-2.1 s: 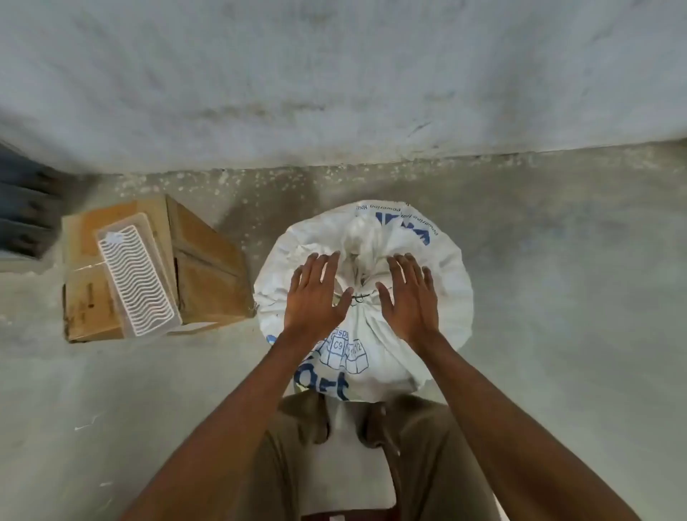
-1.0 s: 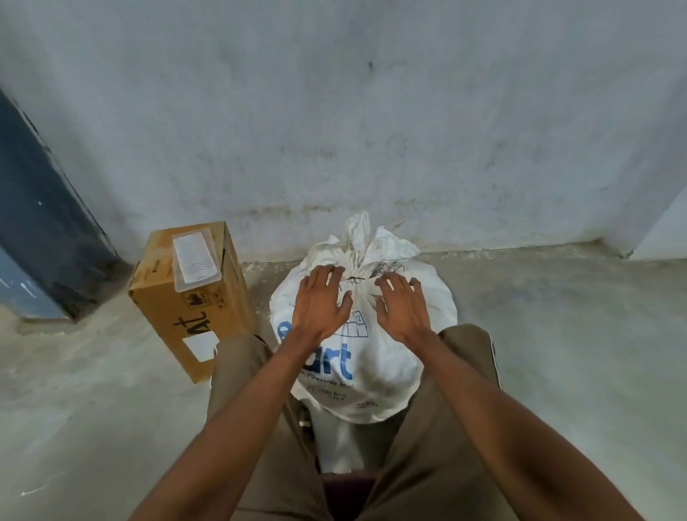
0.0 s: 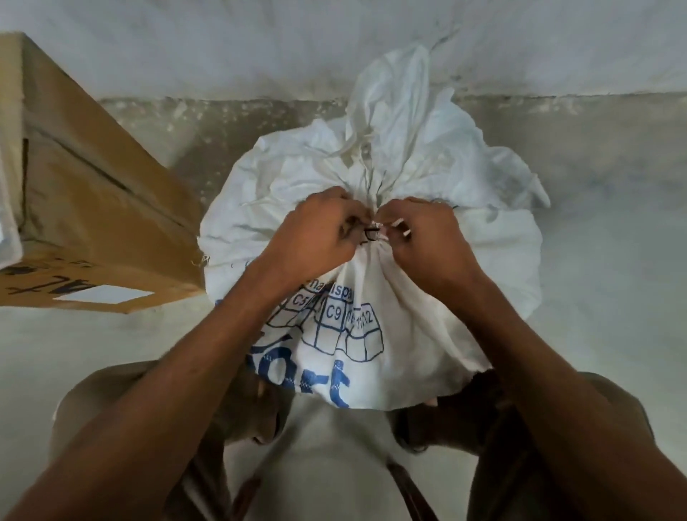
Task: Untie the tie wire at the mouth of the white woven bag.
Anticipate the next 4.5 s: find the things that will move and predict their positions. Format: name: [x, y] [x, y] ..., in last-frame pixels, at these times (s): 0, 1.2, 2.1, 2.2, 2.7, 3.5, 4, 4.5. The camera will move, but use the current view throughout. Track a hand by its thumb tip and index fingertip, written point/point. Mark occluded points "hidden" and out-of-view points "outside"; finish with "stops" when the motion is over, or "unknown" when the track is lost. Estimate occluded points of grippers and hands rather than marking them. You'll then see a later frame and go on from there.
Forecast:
left hand: [361, 231]/[371, 223] [354, 235]/[386, 229] [370, 231]/[392, 221] [364, 231]/[389, 220] [362, 230]/[384, 227] [368, 231]/[381, 227] [331, 210]/[328, 212] [345, 246]/[350, 237]
right hand: [393, 227]/[379, 222] [392, 241]/[385, 246] [395, 241]/[385, 237] [391, 240]/[383, 231] [386, 255]/[382, 244] [389, 251]/[382, 245] [382, 242]/[378, 236] [372, 238]/[367, 230]

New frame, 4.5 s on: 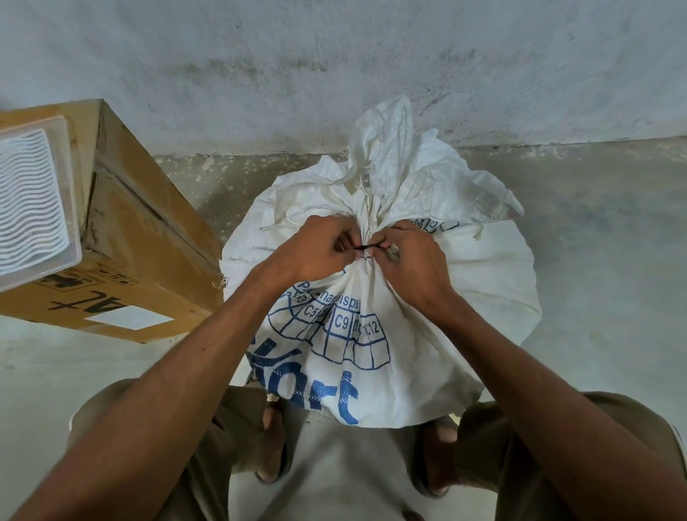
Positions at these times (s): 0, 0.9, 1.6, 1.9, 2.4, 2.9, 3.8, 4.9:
black tie wire: [364, 247] [364, 248] [357, 239] [360, 241] [364, 245] [367, 242] [374, 230] [388, 219]
left hand: [352, 257]/[355, 248] [355, 246]/[364, 241] [332, 246]/[340, 241] [346, 247]/[352, 243] [357, 251]/[358, 246] [367, 250]/[366, 243] [361, 234]/[359, 234] [378, 231]/[376, 203]
right hand: [375, 249]/[370, 243] [398, 265]/[371, 246] [377, 235]/[370, 236] [375, 242]/[372, 241] [379, 246]/[374, 244] [384, 244]/[378, 243] [389, 233]/[384, 231] [378, 218]/[374, 213]

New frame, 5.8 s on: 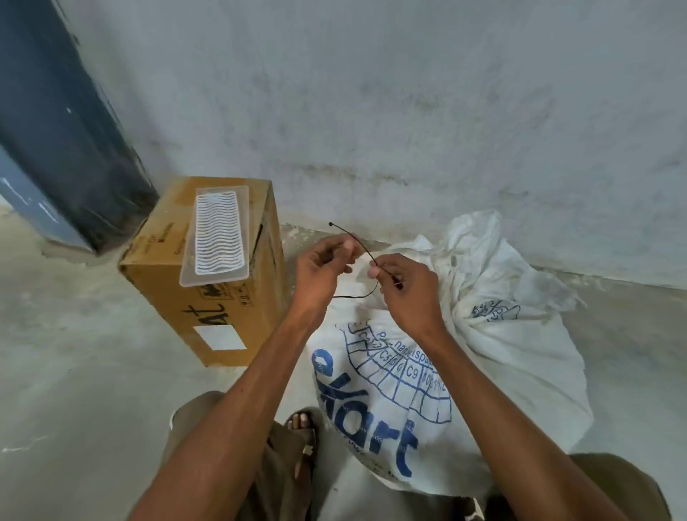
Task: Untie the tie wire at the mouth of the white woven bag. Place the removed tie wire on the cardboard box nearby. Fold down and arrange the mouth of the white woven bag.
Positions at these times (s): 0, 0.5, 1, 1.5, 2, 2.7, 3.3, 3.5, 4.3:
white woven bag with blue print: [451, 360] [451, 360] [451, 360] [451, 360] [439, 363] [438, 364] [449, 373] [452, 398] [448, 391]
black tie wire: [374, 263] [240, 228] [223, 220] [234, 231] stops
left hand: [350, 246]/[355, 245] [177, 239]/[180, 232] [196, 224]/[198, 217] [306, 246]/[308, 244] [427, 311]/[428, 305] [444, 309]/[432, 309] [474, 364]/[460, 376] [481, 403]/[467, 413] [453, 325]/[446, 345]
right hand: [376, 270]/[373, 266] [241, 234]/[241, 231] [229, 221]/[234, 221] [321, 250]/[320, 253] [448, 318]/[450, 320] [458, 325]/[457, 312] [492, 402]/[489, 378] [483, 411]/[490, 388] [446, 416]/[428, 393]

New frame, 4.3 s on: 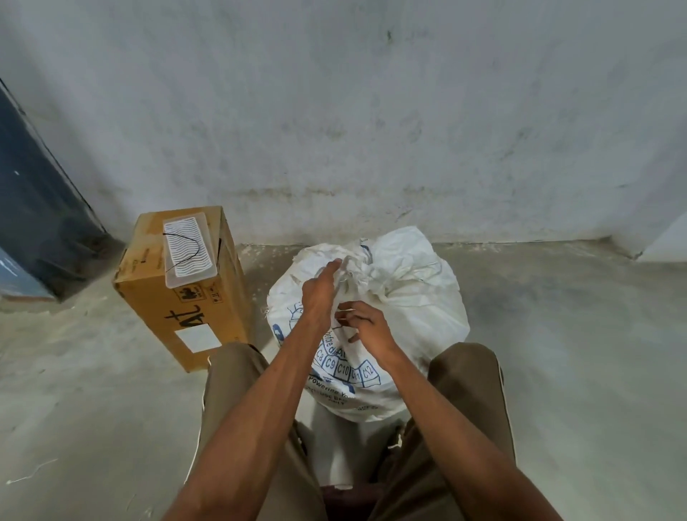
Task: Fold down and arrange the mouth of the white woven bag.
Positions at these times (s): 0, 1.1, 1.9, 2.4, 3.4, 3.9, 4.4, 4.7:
white woven bag with blue print: [367, 322] [377, 344] [379, 365] [375, 321] [384, 293] [395, 284] [395, 313] [386, 295]
left hand: [341, 263]/[341, 276] [384, 287]/[367, 309] [401, 340]/[402, 342] [434, 300]/[421, 293] [403, 236]/[429, 200] [397, 196]/[387, 184] [415, 186]/[402, 191] [382, 203]/[374, 190]
right hand: [353, 321]/[341, 311] [380, 308]/[380, 293] [413, 314]/[434, 297] [443, 279]/[447, 290] [420, 245]/[421, 232] [507, 194]/[514, 196] [432, 190]/[431, 179] [419, 173]/[414, 173]

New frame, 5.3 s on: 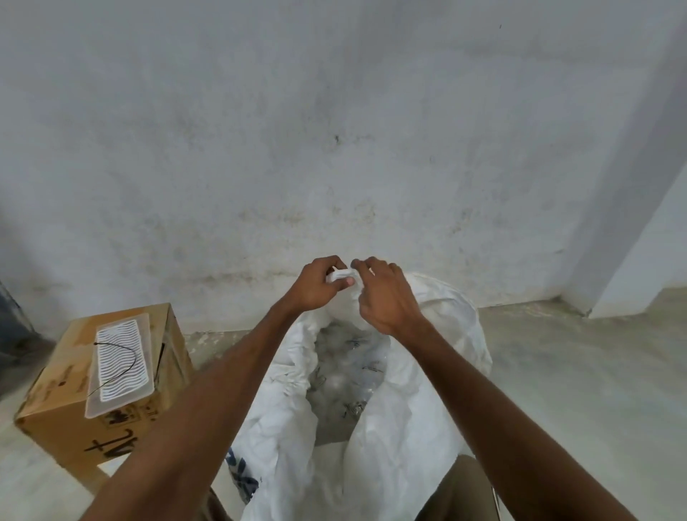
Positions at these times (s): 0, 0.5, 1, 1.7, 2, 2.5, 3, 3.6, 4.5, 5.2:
white woven bag with blue print: [356, 408] [354, 419] [353, 420] [347, 421] [351, 419] [353, 405] [355, 404] [358, 407] [357, 410] [350, 412]
left hand: [351, 282]/[346, 279] [316, 318]/[311, 304] [321, 280]/[314, 259] [312, 294]/[308, 284] [316, 281]/[313, 289] [339, 288]/[334, 292] [342, 290]/[349, 284] [346, 288]/[332, 300] [356, 300]/[358, 302] [374, 309]/[371, 299]
right hand: [365, 294]/[359, 266] [363, 287]/[367, 289] [402, 289]/[401, 285] [396, 299]/[376, 268] [367, 292]/[355, 286] [349, 279]/[354, 287] [360, 280]/[374, 293] [372, 293]/[379, 298] [396, 312]/[396, 320] [401, 314]/[403, 327]

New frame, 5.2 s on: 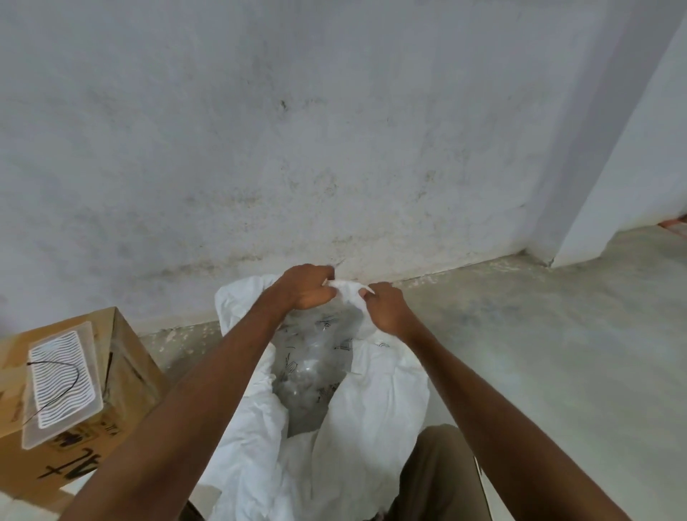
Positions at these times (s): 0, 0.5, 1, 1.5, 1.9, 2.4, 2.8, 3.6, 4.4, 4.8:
white woven bag with blue print: [319, 400] [317, 406] [316, 408] [312, 409] [308, 400] [298, 425] [297, 426] [297, 420] stops
left hand: [334, 290]/[332, 279] [346, 294]/[337, 298] [363, 297]/[365, 304] [370, 293]/[367, 285] [380, 384]/[369, 326] [319, 334]/[327, 333] [337, 393]/[313, 338] [301, 356]/[299, 346] [281, 377]/[295, 367] [302, 383]/[292, 341]
right hand: [363, 291]/[367, 305] [346, 304]/[363, 309] [362, 319]/[365, 319] [382, 336]/[389, 335] [387, 301]/[382, 299] [358, 292]/[389, 322] unknown

